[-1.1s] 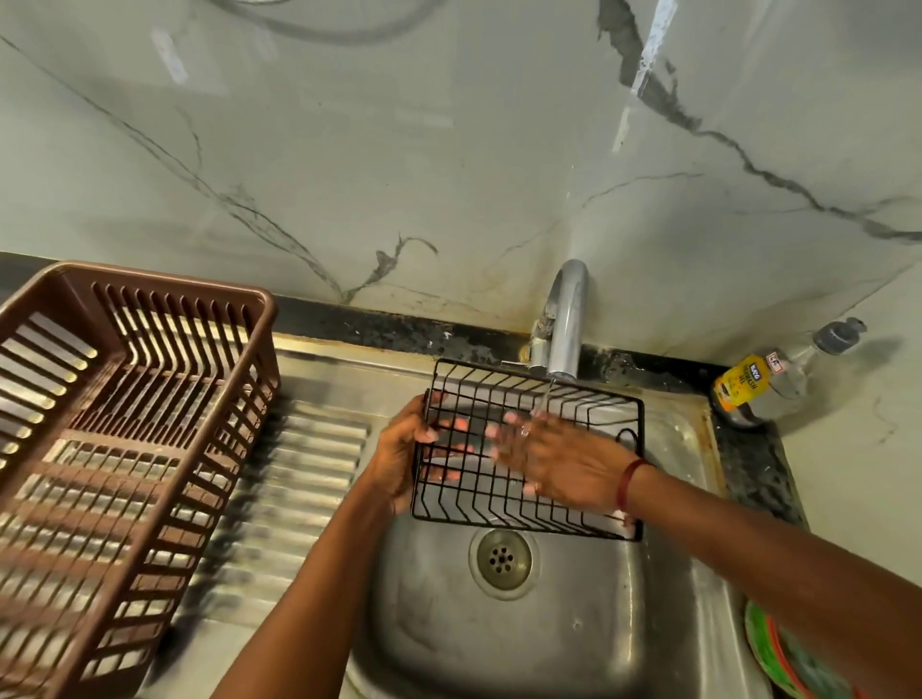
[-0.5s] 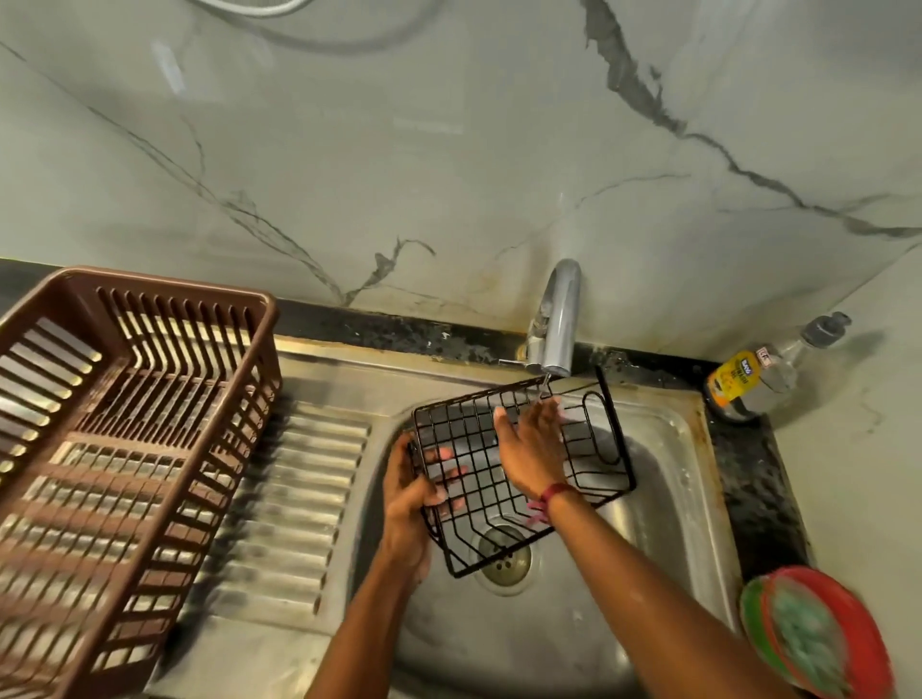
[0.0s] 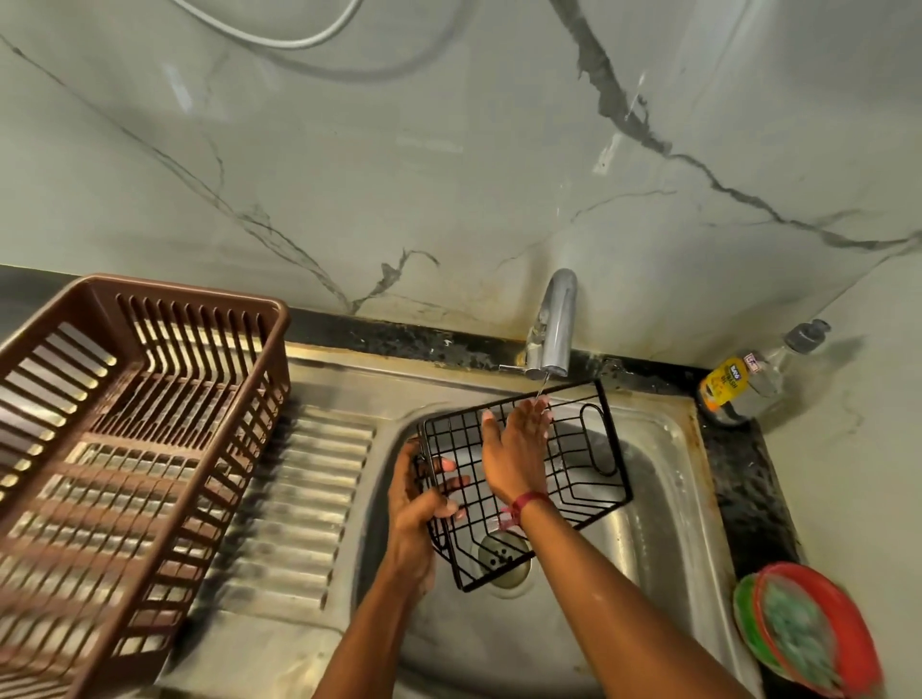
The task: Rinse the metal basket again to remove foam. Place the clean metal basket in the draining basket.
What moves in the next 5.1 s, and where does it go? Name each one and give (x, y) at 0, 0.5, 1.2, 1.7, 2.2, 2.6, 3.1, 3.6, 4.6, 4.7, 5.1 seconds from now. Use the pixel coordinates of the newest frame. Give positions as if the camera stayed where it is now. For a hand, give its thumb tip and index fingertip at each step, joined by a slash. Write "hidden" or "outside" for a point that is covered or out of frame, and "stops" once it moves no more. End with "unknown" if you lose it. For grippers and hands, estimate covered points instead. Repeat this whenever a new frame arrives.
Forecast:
black wire basket: (521, 480) (504, 490) (499, 522) (499, 509) (489, 504) (488, 502) (478, 494) (481, 492) (490, 534) (488, 541) (498, 546)
left hand: (458, 507)/(426, 441) (451, 484)/(426, 452) (470, 484)/(414, 454) (464, 445)/(427, 453) (500, 472)/(394, 452) (469, 469)/(384, 467) (458, 466)/(381, 469) (444, 458)/(381, 479) (378, 540)/(428, 545) (381, 555)/(414, 541) (394, 611)/(432, 598)
right hand: (490, 414)/(529, 397) (476, 488)/(489, 532) (514, 443)/(528, 494) (527, 417)/(536, 445) (515, 415)/(523, 443) (562, 399)/(555, 390) (531, 370)/(515, 359) (546, 414)/(549, 390) (593, 462)/(602, 431) (583, 480)/(604, 440) (528, 564)/(594, 527)

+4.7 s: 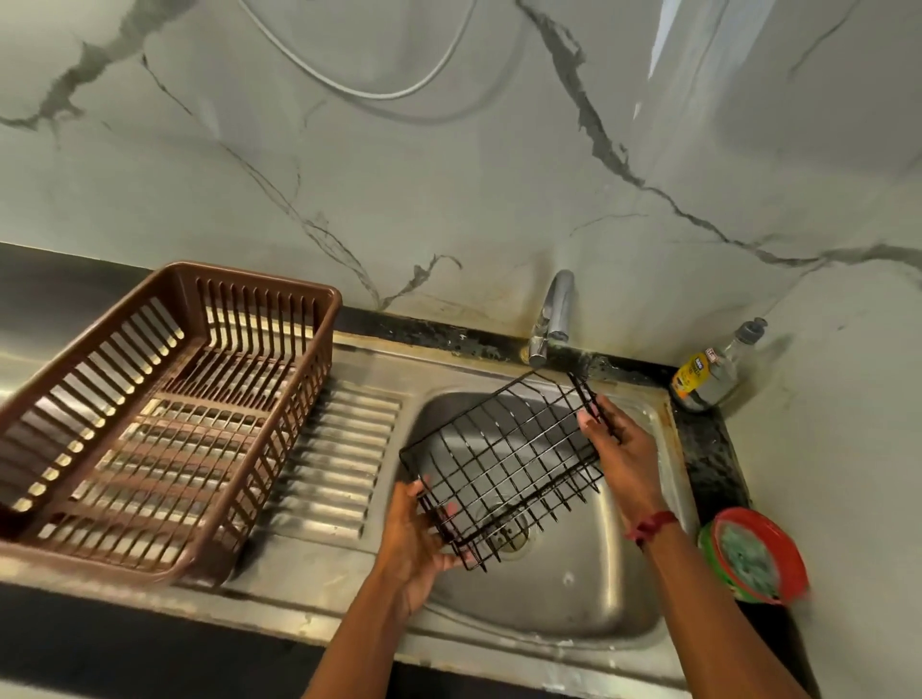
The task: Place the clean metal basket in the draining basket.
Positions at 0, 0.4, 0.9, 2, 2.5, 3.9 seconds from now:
black wire basket: (504, 467) (512, 471) (499, 483) (469, 463) (292, 386) (164, 430)
left hand: (420, 476)/(441, 477) (429, 521)/(457, 518) (419, 472)/(416, 444) (423, 428)/(429, 405) (212, 338)/(250, 318) (117, 420)/(126, 385)
right hand: (579, 413)/(594, 392) (538, 475)/(586, 463) (529, 475)/(554, 460) (518, 455)/(536, 427) (339, 381)/(393, 351) (170, 450)/(236, 403)

